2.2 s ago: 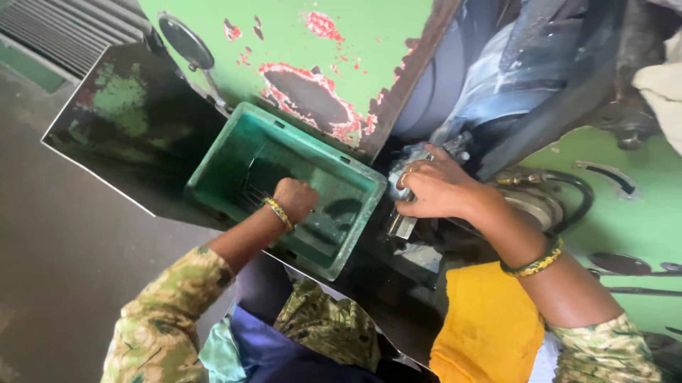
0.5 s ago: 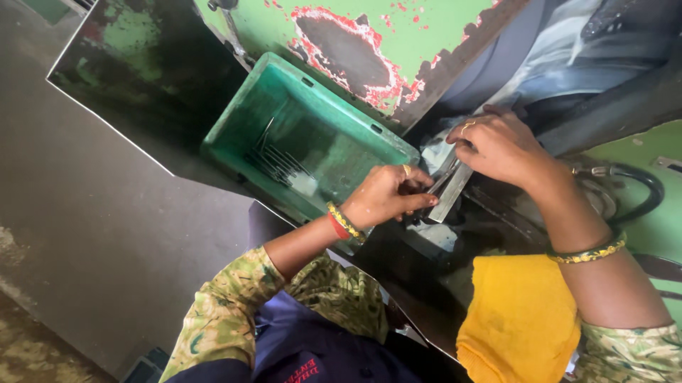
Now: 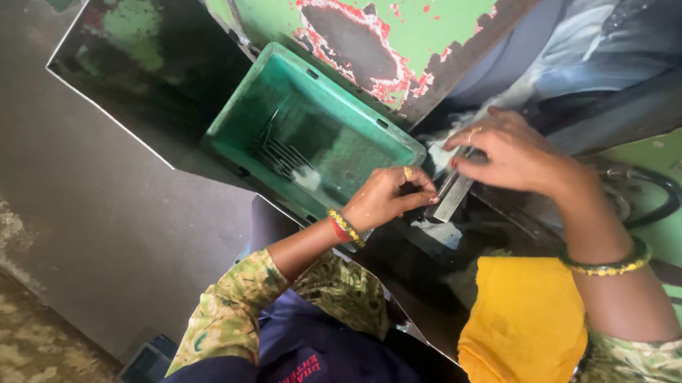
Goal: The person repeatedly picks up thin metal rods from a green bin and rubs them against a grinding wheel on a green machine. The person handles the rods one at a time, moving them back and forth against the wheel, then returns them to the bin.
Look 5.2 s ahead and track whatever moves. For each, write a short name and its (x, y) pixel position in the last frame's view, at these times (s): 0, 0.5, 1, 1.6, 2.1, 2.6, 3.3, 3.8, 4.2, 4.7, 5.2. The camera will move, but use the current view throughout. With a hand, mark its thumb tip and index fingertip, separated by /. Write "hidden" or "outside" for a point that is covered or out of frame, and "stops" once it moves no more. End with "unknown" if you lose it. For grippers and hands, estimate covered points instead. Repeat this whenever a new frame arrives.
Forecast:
thin metal rod: hidden hidden hidden (380, 171) (449, 175) (439, 184) hidden hidden hidden hidden hidden
thin metal rod: hidden hidden hidden hidden hidden hidden hidden hidden hidden (340, 147) (433, 182)
left hand: (433, 199)/(432, 192) (351, 144)/(362, 137) (329, 168)/(323, 164) (381, 169)/(380, 157) (438, 190)/(443, 172) (433, 193)/(422, 174) (300, 104)/(297, 102) (299, 119)/(297, 114) (300, 124)/(298, 121) (351, 151)/(338, 149) (424, 197)/(418, 182)
right hand: (453, 165)/(448, 145) (446, 177)/(445, 148) (449, 172)/(449, 143) (458, 158)/(456, 146) (462, 148)/(454, 140) (448, 179)/(444, 152) (445, 169)/(447, 144) (441, 172)/(443, 144) (441, 172)/(443, 145) (447, 163)/(451, 147) (453, 152)/(448, 144)

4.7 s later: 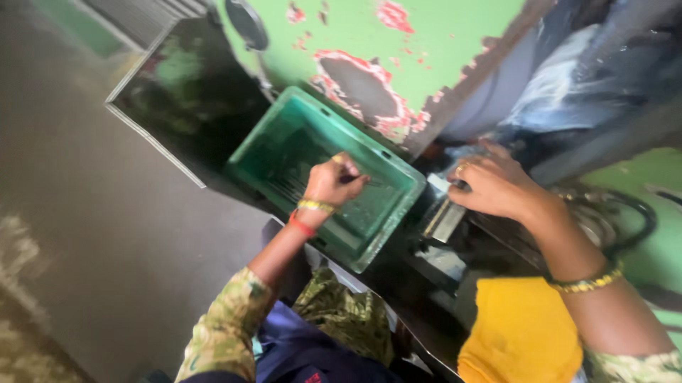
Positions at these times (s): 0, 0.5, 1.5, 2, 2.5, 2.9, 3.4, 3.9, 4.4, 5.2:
thin metal rod: (353, 177) (439, 210) hidden hidden hidden hidden hidden hidden hidden hidden
thin metal rod: hidden hidden hidden hidden hidden (395, 213) (438, 215) (436, 216) hidden hidden
left hand: (363, 181)/(351, 179) (430, 224)/(425, 210) (379, 168)/(390, 153) (323, 172)/(323, 169) (328, 162)/(325, 160) (397, 204)/(393, 194) (439, 215)/(437, 204) (425, 228)/(423, 207) (377, 162)/(382, 153) (306, 159)/(305, 157)
right hand: (452, 194)/(456, 181) (457, 185)/(453, 178) (447, 208)/(448, 185) (450, 208)/(452, 181) (451, 203)/(454, 179) (455, 197)/(457, 182) (454, 185)/(452, 178) (449, 196)/(443, 181) (432, 223)/(443, 191) (437, 203)/(443, 180)

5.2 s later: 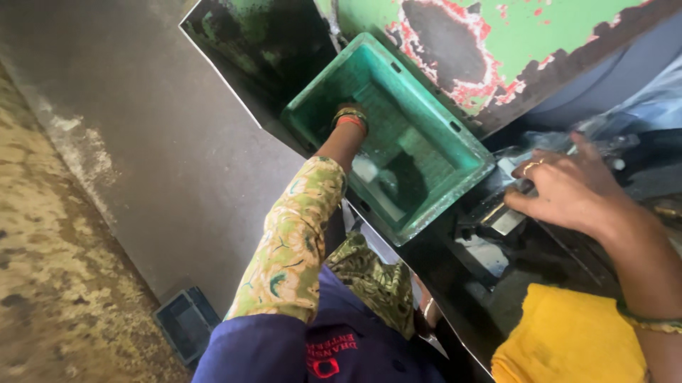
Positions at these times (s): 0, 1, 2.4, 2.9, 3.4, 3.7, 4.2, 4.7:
thin metal rod: hidden hidden hidden hidden (442, 175) (477, 209) (506, 211) (490, 209)
left hand: (358, 122)/(358, 119) (481, 203)/(481, 195) (384, 157)/(382, 155) (393, 153)/(394, 150) (440, 179)/(453, 167) (480, 208)/(493, 182) (483, 222)/(500, 203) (472, 217)/(477, 209)
right hand: (508, 198)/(520, 172) (520, 188)/(532, 179) (504, 209)/(516, 181) (520, 195)/(539, 184) (511, 204)/(522, 190) (514, 191)/(523, 174) (518, 180)/(531, 180) (494, 197)/(509, 181)

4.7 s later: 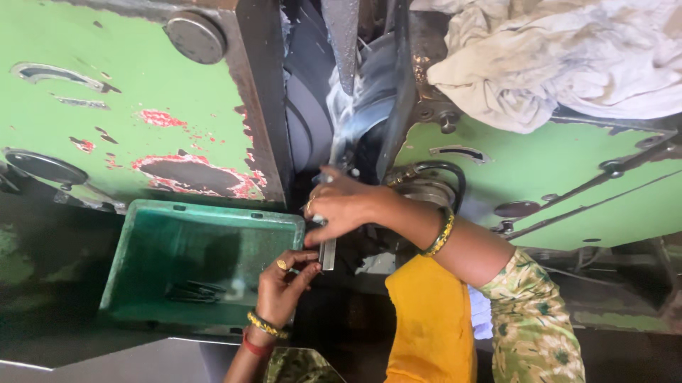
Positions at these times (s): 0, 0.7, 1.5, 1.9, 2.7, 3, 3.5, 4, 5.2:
thin metal rod: hidden hidden hidden (302, 269) (322, 252) (320, 252) hidden hidden hidden
left hand: (316, 266)/(316, 257) (209, 269)/(206, 268) (225, 248)/(220, 239) (302, 262)/(302, 241) (314, 284)/(318, 253) (312, 271)/(313, 260) (273, 255)/(279, 244) (211, 260)/(213, 256) (266, 266)/(267, 257)
right hand: (313, 243)/(319, 221) (319, 253)/(328, 233) (318, 233)/(328, 220) (321, 222)/(330, 212) (324, 208)/(330, 204) (312, 240)/(313, 221) (325, 261)/(329, 232) (336, 220)/(328, 198) (324, 219)/(320, 203)

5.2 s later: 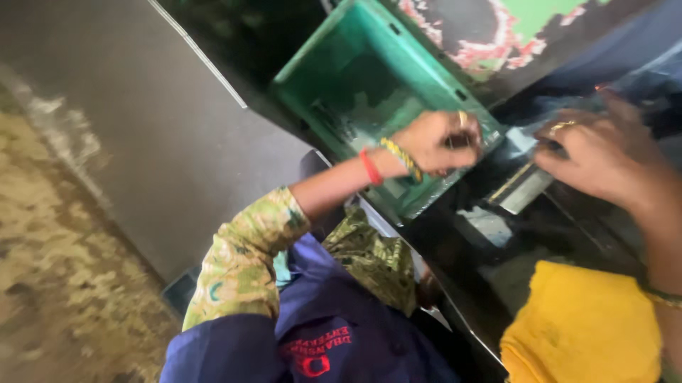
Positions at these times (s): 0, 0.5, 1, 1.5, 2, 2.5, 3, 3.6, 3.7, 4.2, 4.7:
thin metal rod: (480, 141) (514, 186) (512, 182) hidden hidden hidden hidden hidden hidden hidden hidden
thin metal rod: hidden hidden hidden hidden hidden (428, 104) (430, 111) (424, 109) (423, 110) (422, 122) (375, 91)
left hand: (470, 157)/(471, 148) (516, 189)/(519, 176) (498, 196)/(496, 177) (418, 116)/(416, 119) (365, 119)/(367, 111) (425, 117)/(434, 92) (422, 121)/(440, 97) (412, 110)/(435, 95) (412, 110)/(435, 98) (409, 114)/(429, 114) (367, 99)/(383, 82)
right hand: (541, 157)/(545, 137) (542, 151)/(538, 142) (529, 167)/(525, 139) (519, 175)/(523, 142) (521, 171)/(528, 139) (521, 161)/(526, 135) (531, 152)/(534, 133) (534, 143)/(533, 127) (535, 141)/(533, 126) (549, 135)/(542, 124) (578, 146)/(568, 135)

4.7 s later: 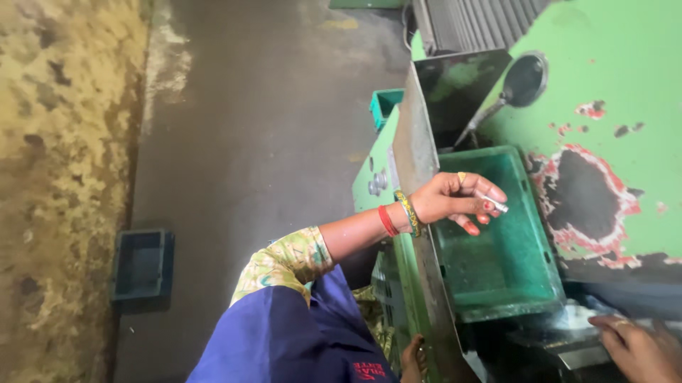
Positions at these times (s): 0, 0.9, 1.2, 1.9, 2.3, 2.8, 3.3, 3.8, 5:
thin metal rod: hidden hidden hidden hidden hidden hidden (468, 190) (609, 323) hidden
left hand: (486, 206)/(503, 200) outside unknown
right hand: (601, 331)/(594, 317) (580, 308)/(572, 296) (642, 325)/(631, 307) (613, 319)/(607, 299) (615, 313)/(607, 297) (613, 310)/(604, 301) (619, 310)/(606, 300) (627, 307)/(615, 291) (575, 319)/(587, 293)

